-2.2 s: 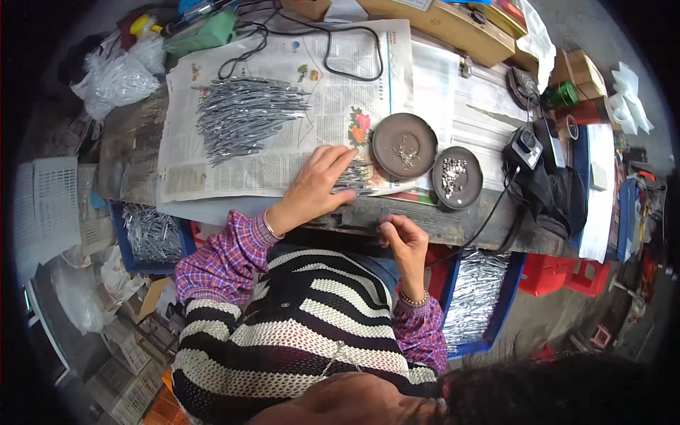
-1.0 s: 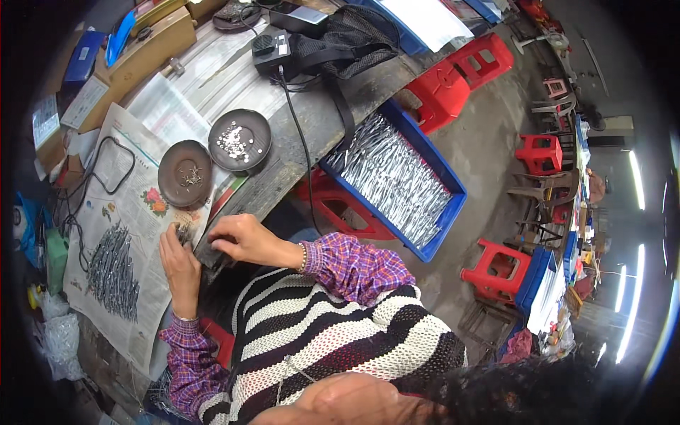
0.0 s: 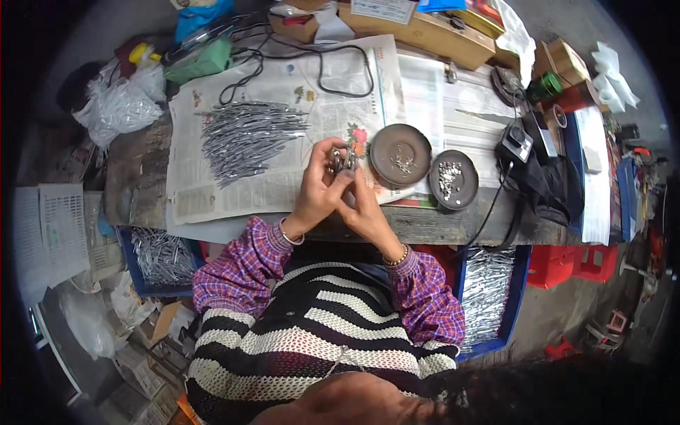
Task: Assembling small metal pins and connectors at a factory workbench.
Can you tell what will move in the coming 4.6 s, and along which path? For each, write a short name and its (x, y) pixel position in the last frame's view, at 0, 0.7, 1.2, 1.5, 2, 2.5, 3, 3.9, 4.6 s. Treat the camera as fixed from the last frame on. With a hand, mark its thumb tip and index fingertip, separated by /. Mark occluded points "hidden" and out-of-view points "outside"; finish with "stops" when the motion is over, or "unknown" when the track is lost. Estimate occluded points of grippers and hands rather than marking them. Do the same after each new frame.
small bundle of metal strips: (341, 160) (339, 172) (499, 285) (495, 283) hidden hidden hidden hidden hidden
left hand: (352, 173)/(343, 145) (315, 172)/(315, 141) (331, 191)/(335, 187) (338, 202)/(341, 199) (339, 212)/(344, 212) (341, 213)/(346, 212) (342, 213)/(347, 213) (352, 222)/(365, 220) (195, 122)/(193, 109)
right hand: (333, 199)/(351, 153) (342, 200)/(352, 158) (495, 281)/(501, 277) (495, 278)/(498, 277) (496, 280)/(501, 277) (501, 270)/(505, 268) (489, 267)/(501, 272) (506, 274)/(513, 271) (392, 248)/(392, 239)

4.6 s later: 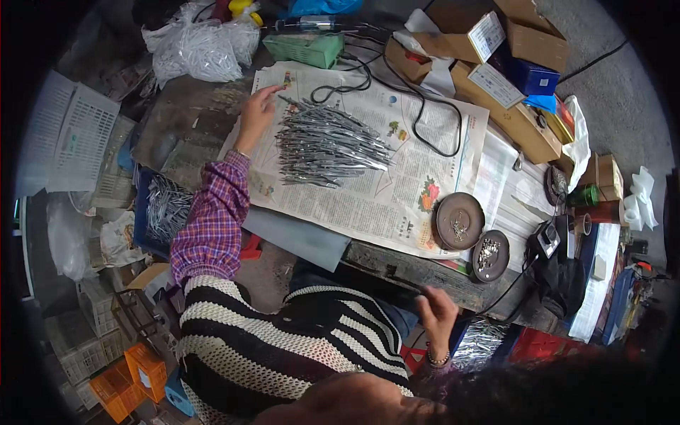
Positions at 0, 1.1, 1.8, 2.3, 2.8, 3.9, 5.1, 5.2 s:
slim silver metal strip: (291, 102) (369, 254) (394, 290) (396, 296) (407, 291) (412, 274) stops
left hand: (273, 102)/(276, 89) (354, 227)/(362, 226) (427, 216)/(443, 214) (428, 221)/(436, 219) (428, 239)/(434, 238) (409, 267)/(413, 263) stops
right hand: (421, 298)/(423, 290) (391, 296)/(381, 278) (399, 292)/(390, 278) (402, 296)/(395, 283) (411, 293)/(404, 281) (414, 285)/(414, 270) stops

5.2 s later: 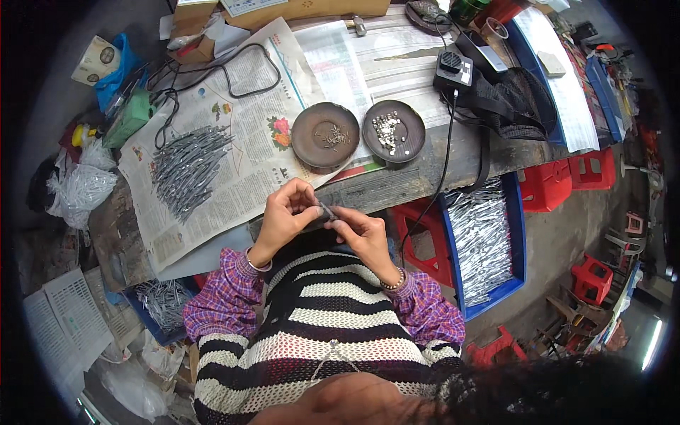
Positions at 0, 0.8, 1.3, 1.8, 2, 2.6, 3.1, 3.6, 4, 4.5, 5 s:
slim silver metal strip: (327, 211) (328, 215) (306, 205) (324, 207) (329, 205) (336, 211) stops
left hand: (319, 210)/(312, 199) (320, 210)/(322, 203) (302, 205)/(306, 199) (323, 210)/(322, 203) (325, 212)/(327, 202) (328, 214)/(332, 201) (331, 214)/(336, 201) stops
right hand: (336, 223)/(331, 210) (338, 225)/(327, 215) (387, 188)/(388, 174) (411, 166)/(409, 153) (391, 176)/(391, 167) (346, 209)/(349, 201) (345, 209)/(352, 200) (347, 207)/(347, 202) (350, 205)/(343, 205) (353, 200)/(352, 194) (356, 199)/(358, 194)

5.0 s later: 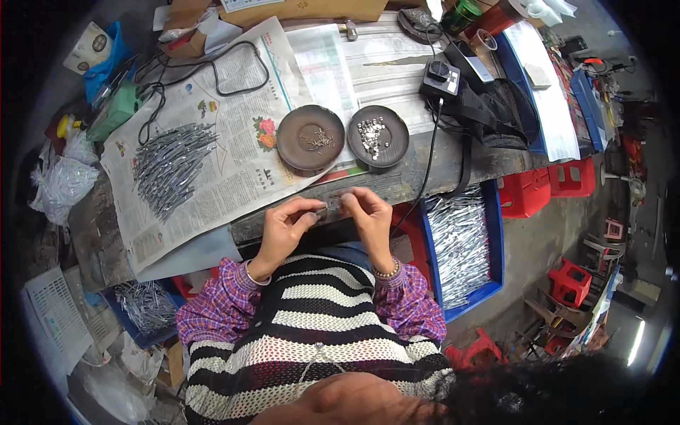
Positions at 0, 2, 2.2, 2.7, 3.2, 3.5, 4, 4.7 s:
right hand: (338, 202)/(340, 198) (332, 210)/(332, 211) (331, 213)/(331, 212) (333, 211)/(335, 210) (331, 214)/(336, 208) (333, 212)/(331, 218) (332, 210)/(330, 222) (333, 211)/(331, 226)

